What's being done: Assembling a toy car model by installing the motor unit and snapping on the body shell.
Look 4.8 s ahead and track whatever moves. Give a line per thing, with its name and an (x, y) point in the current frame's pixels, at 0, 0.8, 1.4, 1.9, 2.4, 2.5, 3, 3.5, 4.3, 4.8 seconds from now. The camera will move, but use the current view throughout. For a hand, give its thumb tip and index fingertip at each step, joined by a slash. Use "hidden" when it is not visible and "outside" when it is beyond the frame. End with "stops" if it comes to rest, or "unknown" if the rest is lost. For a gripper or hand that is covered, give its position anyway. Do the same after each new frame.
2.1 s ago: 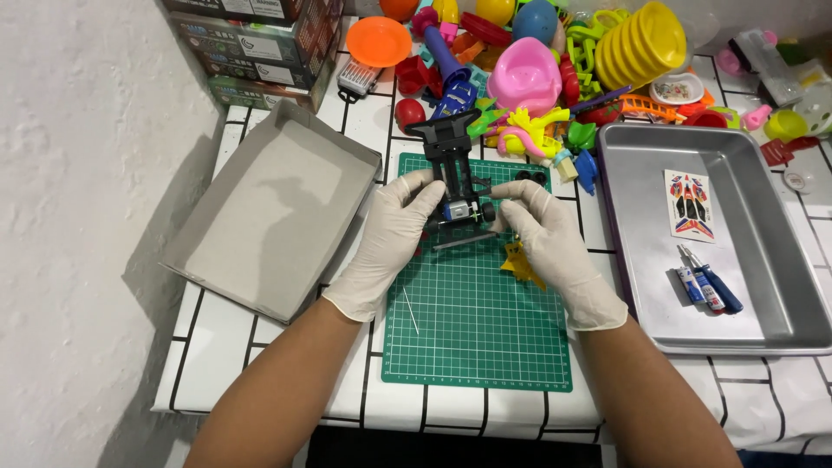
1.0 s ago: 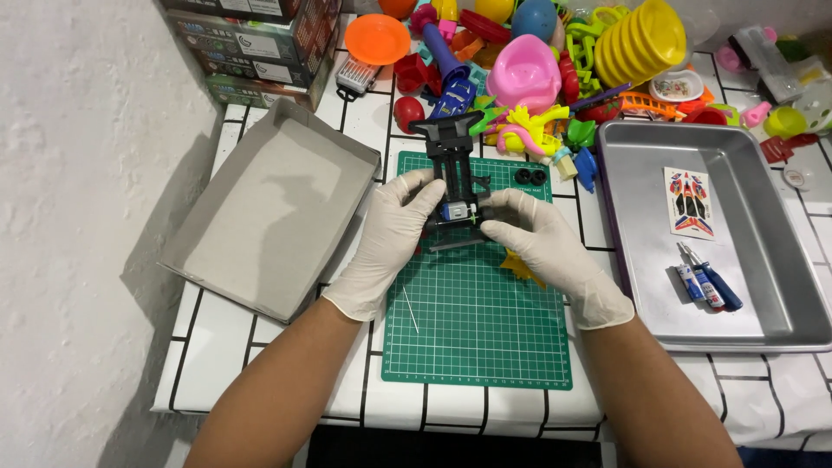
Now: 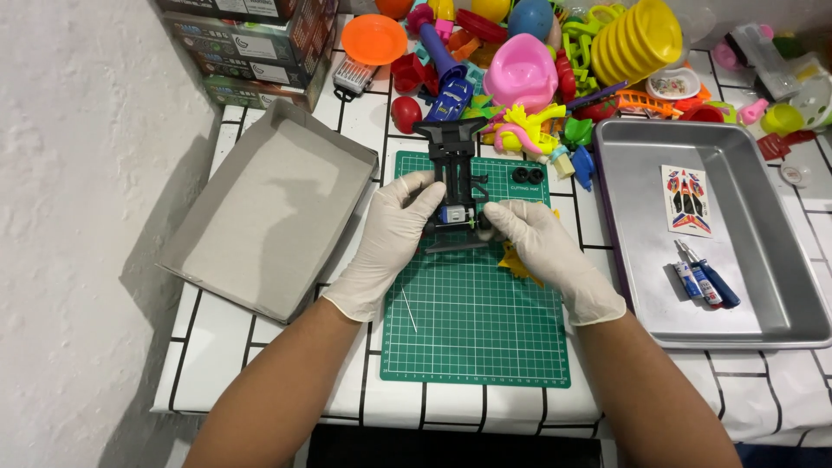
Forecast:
black toy car chassis: (452, 185) (458, 194) (464, 208) (467, 220) (460, 213) (455, 208) (455, 204) (457, 201) (445, 188) (454, 198)
blue and white AA battery: (688, 279) (688, 279) (688, 279) (688, 279) (688, 279) (688, 279) (645, 258) (585, 228) (521, 172) (478, 201)
left hand: (450, 183)/(456, 176) (456, 190)/(458, 181) (456, 207)/(444, 193) (463, 214)/(455, 205) (452, 205)/(452, 195) (447, 198)/(449, 190) (443, 184)/(466, 187) (444, 186)/(474, 194) (431, 174)/(451, 167) (440, 181)/(459, 172)
right hand: (486, 205)/(475, 226) (496, 200)/(488, 188) (487, 231)/(483, 205) (493, 244)/(486, 219) (514, 219)/(509, 207) (558, 221)/(554, 213) (683, 279)/(682, 272) (595, 210)/(586, 189) (512, 184)/(534, 136) (477, 208)/(486, 190)

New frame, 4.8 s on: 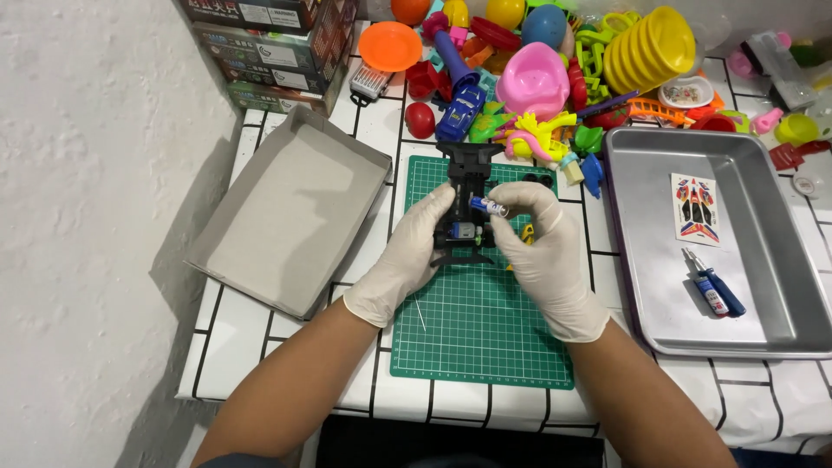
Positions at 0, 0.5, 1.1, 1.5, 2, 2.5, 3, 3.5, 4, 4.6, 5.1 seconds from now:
black toy car chassis: (465, 203) (469, 200) (472, 202) (473, 203) (476, 202) (475, 200) (471, 201) (478, 212) (486, 220) (480, 216) (468, 206)
blue and white AA battery: (489, 207) (467, 208) (470, 201) (470, 200) (472, 200) (471, 198) (467, 194) (474, 205) (481, 215) (476, 207) (462, 195)
left hand: (453, 187)/(471, 178) (460, 196)/(466, 182) (467, 196)/(472, 177) (462, 194)/(478, 175) (467, 195)/(482, 176) (470, 198)/(480, 177) (470, 197)/(479, 176) (487, 225)/(489, 196) (492, 236)/(496, 205) (486, 225)/(489, 197) (474, 208)/(476, 184)
right hand: (488, 213)/(496, 197) (461, 227)/(467, 216) (465, 222)/(471, 203) (467, 220)/(498, 195) (465, 220)/(493, 199) (468, 219)/(491, 201) (471, 217)/(489, 200) (499, 198)/(514, 148) (499, 203)/(502, 166) (513, 194)/(505, 164) (540, 189)/(535, 209)

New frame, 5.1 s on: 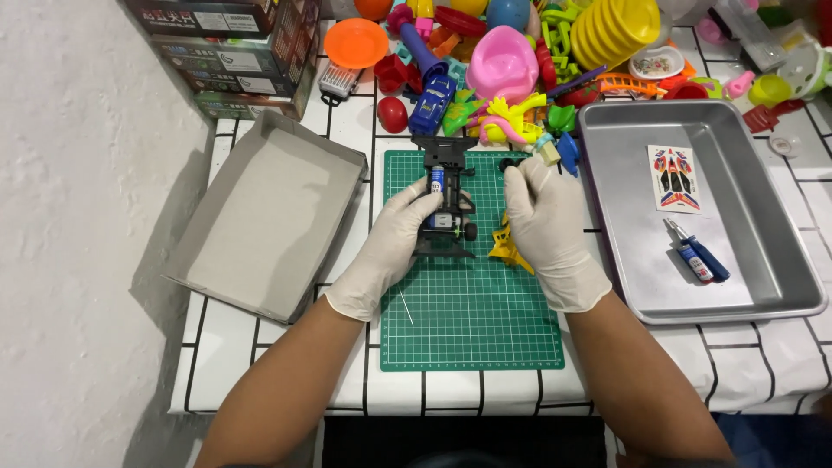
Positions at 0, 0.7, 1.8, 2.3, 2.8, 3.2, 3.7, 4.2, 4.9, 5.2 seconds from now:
black toy car chassis: (445, 195) (447, 198) (451, 194) (456, 196) (451, 194) (454, 195) (458, 197) (462, 203) (465, 217) (465, 218)
blue and white AA battery: (437, 185) (440, 188) (442, 183) (449, 186) (444, 185) (448, 186) (450, 190) (454, 200) (458, 210) (458, 209)
blue and white AA battery: (697, 265) (689, 260) (477, 176) (452, 190) (448, 189) (451, 191) (459, 194) (463, 200) (467, 210) (468, 209)
left hand: (450, 196)/(451, 172) (450, 197)/(463, 182) (454, 198)/(453, 163) (458, 203)/(459, 168) (451, 198)/(453, 163) (452, 198)/(459, 165) (458, 202)/(463, 165) (475, 212)/(468, 174) (480, 225)/(478, 184) (477, 225)/(478, 185)
right hand: (516, 171)/(512, 192) (691, 271)/(700, 270) (473, 172)/(493, 145) (446, 187)/(464, 170) (457, 185)/(466, 166) (458, 186)/(468, 165) (464, 187)/(476, 178) (472, 184)/(482, 150) (472, 188)/(480, 176) (472, 188)/(480, 178)

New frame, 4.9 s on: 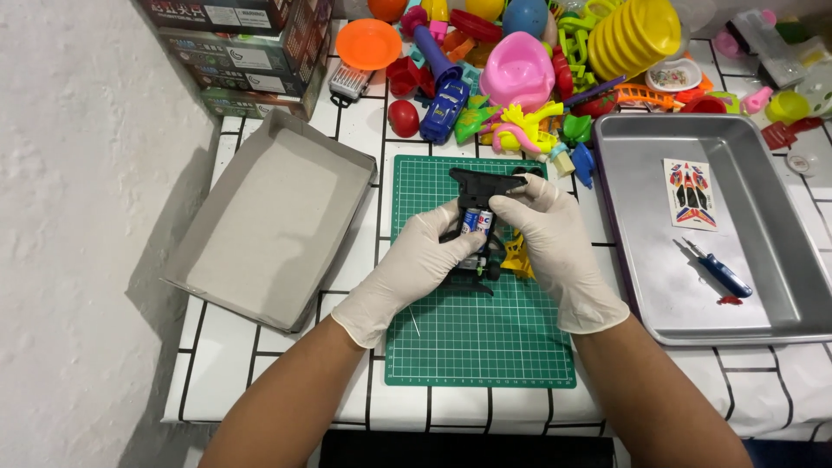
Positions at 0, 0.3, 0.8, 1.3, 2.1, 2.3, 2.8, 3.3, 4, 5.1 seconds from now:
black toy car chassis: (476, 230) (476, 230) (476, 231) (476, 231) (461, 214) (457, 210) (462, 212) (463, 208) (465, 212) (457, 216)
blue and white AA battery: (469, 222) (470, 221) (470, 222) (470, 222) (455, 206) (451, 201) (459, 203) (457, 200) (463, 205) (666, 277)
blue and white AA battery: (482, 225) (483, 224) (484, 224) (484, 224) (469, 207) (464, 202) (473, 206) (501, 210) (501, 220) hidden
left hand: (492, 239)/(491, 195) (489, 239)/(491, 197) (487, 238)/(489, 197) (489, 240)/(491, 199) (485, 221)/(474, 178) (472, 215)/(462, 169) (462, 213)/(469, 174) (459, 207)/(460, 167) (463, 208)/(469, 172) (449, 211)/(457, 183)
right hand: (485, 201)/(493, 188) (484, 200)/(493, 189) (485, 201)/(494, 190) (482, 202)/(491, 191) (507, 183)/(521, 157) (478, 209)/(477, 185) (465, 216)/(476, 199) (506, 220)/(477, 203) (458, 222)/(467, 216) (673, 284)/(650, 272)

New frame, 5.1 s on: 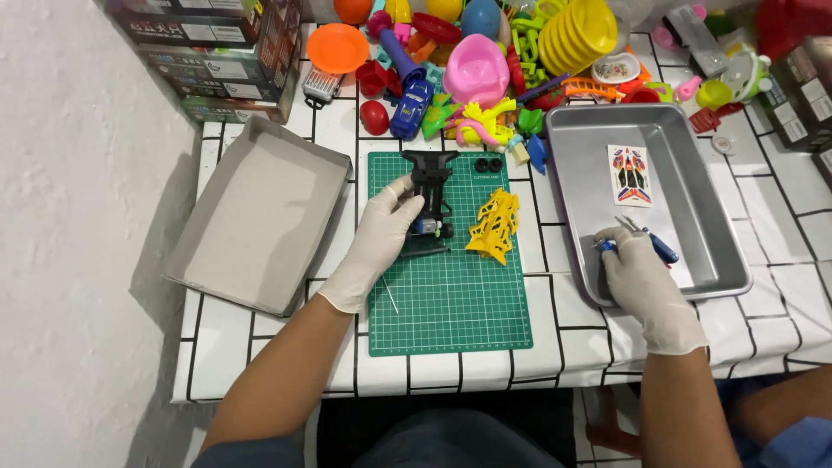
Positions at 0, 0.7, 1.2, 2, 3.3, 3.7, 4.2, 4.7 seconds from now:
black toy car chassis: (428, 203) (432, 224) (433, 227) stops
blue and white AA battery: (605, 246) (606, 245) (627, 246) stops
left hand: (420, 198)/(427, 173) (428, 227)/(406, 195) (437, 259)/(418, 213) (420, 281)/(428, 257) (411, 277)/(419, 261) (373, 266)/(380, 241) (369, 260)/(379, 242) (373, 259)/(385, 243)
right hand: (613, 252)/(595, 242) (610, 250)/(620, 219) (597, 276)/(591, 268) (545, 290)/(534, 286) (538, 290)/(522, 285) (539, 289)/(522, 283) (531, 290)/(520, 285) (525, 295)/(515, 288)

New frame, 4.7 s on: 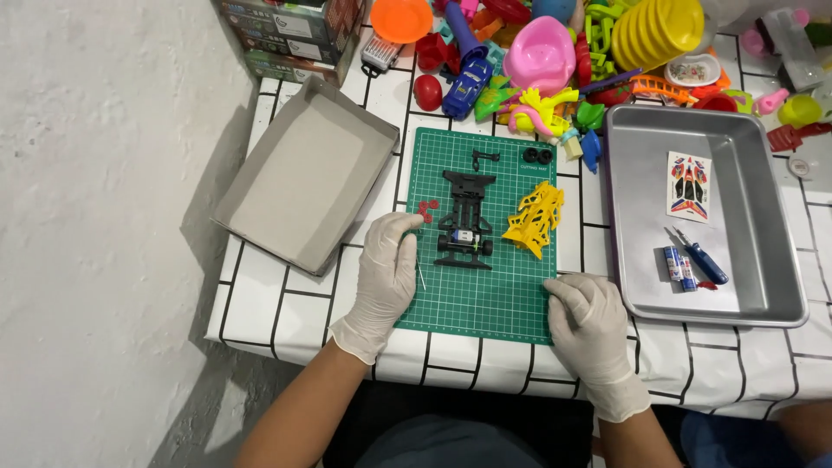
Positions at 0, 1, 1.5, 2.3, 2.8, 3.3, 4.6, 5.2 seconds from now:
thin metal axle: (421, 274) (429, 276) (515, 187) (543, 158) (513, 188) (514, 183) (506, 194) (505, 198)
small black wheel: (530, 155) (530, 155) (530, 155) (517, 154) (491, 183) (492, 183) (491, 199) (494, 201)
left hand: (410, 234)/(424, 220) (425, 248)/(432, 241) (510, 180)/(517, 173) (521, 168)/(529, 147) (498, 191)/(508, 166) (500, 191)/(508, 164) (497, 208)/(508, 183) (499, 210)/(512, 189)
right hand: (555, 295)/(547, 286) (447, 280)/(449, 283) (513, 199)/(511, 181) (553, 171)/(547, 165) (518, 197)/(513, 190) (518, 193)/(510, 182) (516, 210)/(510, 205) (512, 213)/(504, 210)

